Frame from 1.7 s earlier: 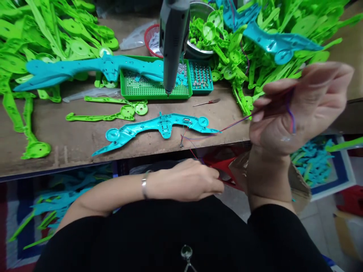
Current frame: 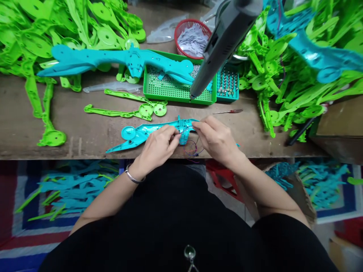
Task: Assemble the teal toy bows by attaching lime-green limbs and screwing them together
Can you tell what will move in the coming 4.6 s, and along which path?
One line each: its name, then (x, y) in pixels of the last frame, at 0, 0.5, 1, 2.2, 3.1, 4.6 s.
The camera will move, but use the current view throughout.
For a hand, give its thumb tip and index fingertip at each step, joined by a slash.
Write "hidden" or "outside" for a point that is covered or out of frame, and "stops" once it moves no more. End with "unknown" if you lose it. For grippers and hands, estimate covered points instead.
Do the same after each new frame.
thin red and blue wire: (187, 129) (191, 147) (190, 132) (190, 136) (176, 132) (147, 134)
left hand: (178, 135)/(179, 135) (173, 134)/(178, 117) (174, 135)/(177, 122) (177, 132)/(176, 132) (160, 131)/(165, 133) (129, 132)/(130, 125)
right hand: (197, 128)/(191, 129) (199, 125)/(197, 128) (195, 127)/(193, 130) (193, 129)/(191, 130) (190, 133)/(183, 129) (196, 124)/(192, 121)

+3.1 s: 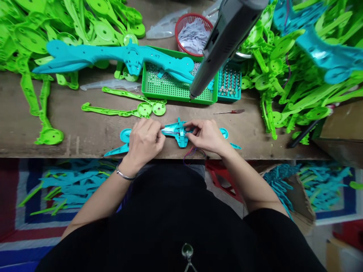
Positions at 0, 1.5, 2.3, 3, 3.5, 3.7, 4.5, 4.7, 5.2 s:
teal bow body half shell: (180, 131) (184, 132) (204, 132) stops
thin red and blue wire: (175, 132) (144, 134) (155, 134) (160, 135) (158, 132) (158, 131) (170, 128) (145, 132) (181, 113)
left hand: (158, 131)/(163, 133) (126, 132)/(127, 125) (102, 133)/(101, 127) (102, 133)/(97, 127) (101, 134)/(96, 127) (101, 133)/(96, 125) (128, 127)/(125, 126) (134, 132)/(132, 130) (127, 117)/(138, 111)
right hand: (189, 134)/(182, 130) (195, 125)/(192, 122) (194, 153)/(192, 154) (216, 140)/(208, 141) (195, 146)/(198, 150) (201, 131)/(201, 132) (211, 133)/(216, 116) (151, 142)/(142, 123) (172, 109)/(170, 110)

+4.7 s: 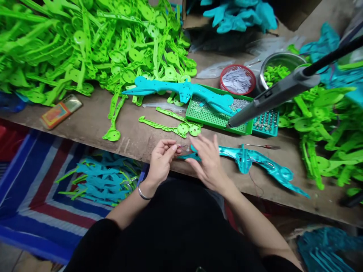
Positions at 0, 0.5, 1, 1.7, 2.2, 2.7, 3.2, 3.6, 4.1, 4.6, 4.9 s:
thin red and blue wire: (185, 148) (217, 138) (209, 141) (207, 146) (203, 146) (198, 144) (172, 139) (182, 142) (178, 146) (181, 147) (179, 149)
lime-green bow limb: (163, 128) (164, 127) (173, 143) (173, 145) (174, 141) (171, 147) stops
left hand: (178, 146)/(174, 144) (170, 132)/(179, 129) (177, 148)/(192, 141) (176, 151)/(190, 146) (177, 149)/(191, 146) (186, 167)/(184, 144) (168, 147)/(168, 149) (163, 149)/(162, 143) (169, 147)/(162, 139) (177, 148)/(168, 145) (175, 148)/(169, 144)
right hand: (189, 158)/(187, 141) (210, 133)/(207, 133) (203, 137)/(199, 136) (201, 141)/(197, 141) (200, 141)/(196, 140) (194, 141)/(190, 142) (171, 147)/(171, 144) (174, 144)/(176, 147) (176, 145)/(177, 148) (179, 148)/(177, 147) (178, 149)/(174, 147)

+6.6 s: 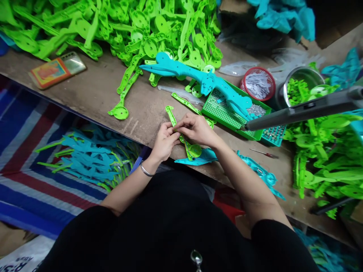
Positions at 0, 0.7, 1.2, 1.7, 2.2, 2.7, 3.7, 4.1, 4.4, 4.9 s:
right hand: (179, 129)/(174, 129) (177, 123)/(170, 125) (178, 124)/(172, 121) (176, 122)/(170, 115) (178, 122)/(172, 115) (178, 124)/(173, 114) (177, 123)/(176, 114) (177, 123)/(173, 115) (178, 124)/(172, 117) (179, 123)/(173, 124)

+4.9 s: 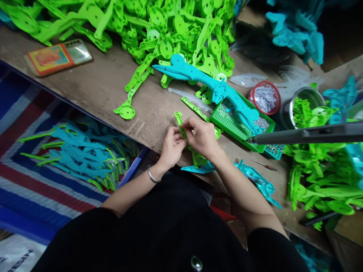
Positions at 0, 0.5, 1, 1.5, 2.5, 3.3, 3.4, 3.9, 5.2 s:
thin red and blue wire: (184, 134) (185, 134) (183, 134) (188, 145) (190, 149) (193, 149) (193, 149) (194, 149) (213, 163)
left hand: (190, 140)/(182, 133) (190, 140)/(182, 132) (191, 140)/(182, 132) (193, 140)/(181, 133) (194, 144)/(182, 133) (197, 149)/(180, 125) (197, 150)/(178, 122) (198, 150)/(178, 118) (203, 171)/(211, 161)
right hand: (188, 129)/(182, 130) (188, 130)/(183, 130) (186, 136)/(179, 138) (217, 140)/(207, 137) (195, 157)/(192, 150) (201, 157)/(198, 157) (202, 156)/(199, 157) (200, 163)/(196, 159) (218, 165)/(212, 165)

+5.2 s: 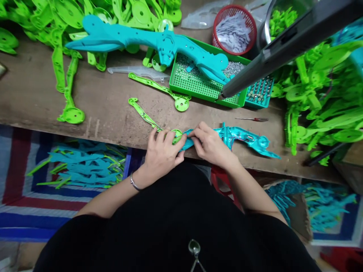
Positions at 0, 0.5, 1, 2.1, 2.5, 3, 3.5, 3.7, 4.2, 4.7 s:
thin red and blue wire: (188, 137) (192, 136) (194, 135) (199, 124) (197, 127) (193, 129) stops
translucent plastic strip: (138, 72) (138, 72) (138, 72) (138, 72) (138, 72) (153, 74) (129, 74) (119, 102) (144, 121) (148, 122)
left hand: (180, 149)/(187, 135) (180, 148)/(188, 136) (180, 149)/(189, 135) (178, 141)/(185, 128) (180, 143)/(184, 131) (139, 72)/(148, 69) (124, 72)/(129, 71) (111, 105)/(110, 92) (149, 126)/(129, 107) (153, 126)/(128, 105)
right hand: (194, 137)/(189, 139) (197, 134)/(192, 136) (204, 132)/(195, 135) (210, 127)/(202, 129) (211, 130)/(202, 129) stops

